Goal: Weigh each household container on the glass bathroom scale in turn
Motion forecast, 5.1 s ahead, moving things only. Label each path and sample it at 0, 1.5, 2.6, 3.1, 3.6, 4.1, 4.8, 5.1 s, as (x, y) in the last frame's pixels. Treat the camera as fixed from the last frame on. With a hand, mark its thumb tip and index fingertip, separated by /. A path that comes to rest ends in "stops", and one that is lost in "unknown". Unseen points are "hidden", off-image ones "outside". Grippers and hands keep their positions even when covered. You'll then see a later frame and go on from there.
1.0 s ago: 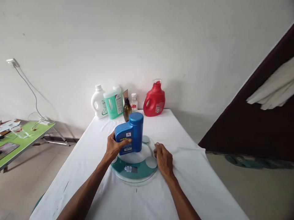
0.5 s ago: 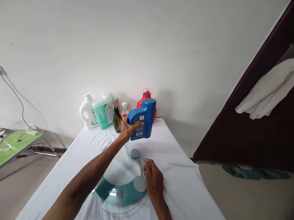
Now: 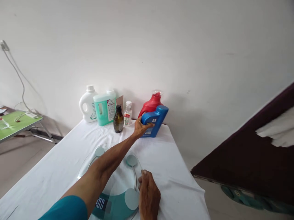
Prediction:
large jug of green liquid: (106, 108) (101, 109) (105, 143) (108, 143) stops
left hand: (157, 124)/(149, 119) (104, 104)/(98, 107) (101, 143)/(86, 145) (100, 147)/(95, 144) (83, 143)/(95, 147) stops
right hand: (146, 170)/(140, 180) (145, 167)/(141, 174) (142, 166)/(138, 175) (142, 167)/(137, 172) stops

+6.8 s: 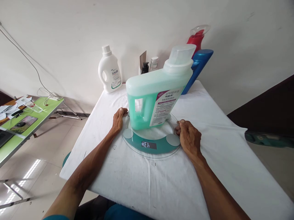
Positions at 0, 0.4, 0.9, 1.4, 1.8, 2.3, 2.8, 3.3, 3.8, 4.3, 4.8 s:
large jug of green liquid: (156, 94) (156, 94) (156, 94) (156, 94) (156, 94) (156, 94) (156, 94) (156, 94) (156, 94) (156, 94) (153, 100)
left hand: (121, 107)/(128, 113) (121, 107)/(128, 113) (121, 107)/(128, 113) (121, 107)/(128, 113) (121, 107)/(128, 114) (121, 107)/(128, 113) (121, 107)/(128, 113) (121, 107)/(128, 114) (121, 107)/(128, 113) (112, 101)/(125, 103) (143, 96)/(131, 109)
right hand: (182, 118)/(176, 126) (183, 117)/(176, 125) (184, 117)/(176, 126) (184, 117)/(176, 126) (184, 117)/(176, 125) (184, 118)/(176, 125) (184, 118)/(176, 125) (185, 118)/(176, 126) (184, 118)/(176, 125) (185, 117)/(176, 126) (189, 118)/(180, 128)

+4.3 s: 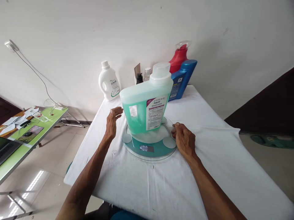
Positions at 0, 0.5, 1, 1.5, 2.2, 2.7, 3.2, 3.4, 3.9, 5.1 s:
large jug of green liquid: (146, 103) (145, 107) (173, 83) (192, 84) (187, 85) stops
dark olive pump bottle: (139, 78) (139, 78) (139, 78) (139, 78) (139, 78) (141, 88) (136, 87) (135, 92) (142, 115) (142, 118)
left hand: (111, 109)/(123, 110) (137, 104)/(128, 115) (167, 76)/(153, 88) (197, 73)/(178, 87) (172, 86)/(160, 89) (148, 95)/(140, 93) (143, 94)/(136, 92) (142, 99)/(135, 95) (149, 125)/(140, 119) (121, 115)/(127, 118)

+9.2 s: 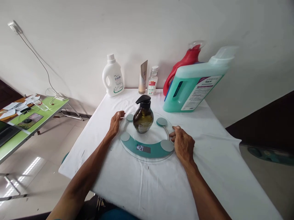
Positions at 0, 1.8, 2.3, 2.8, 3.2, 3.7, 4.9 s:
dark olive pump bottle: (143, 117) (164, 91) (162, 90) stops
small clear bottle with red label: (153, 81) (153, 81) (154, 80) (152, 84) (141, 83) (143, 114) (145, 117)
left hand: (118, 111)/(125, 112) (171, 96)/(164, 89) (157, 79)/(154, 73) (157, 77)/(155, 74) (149, 76)/(145, 73) (152, 110)/(148, 108) (120, 115)/(124, 115)

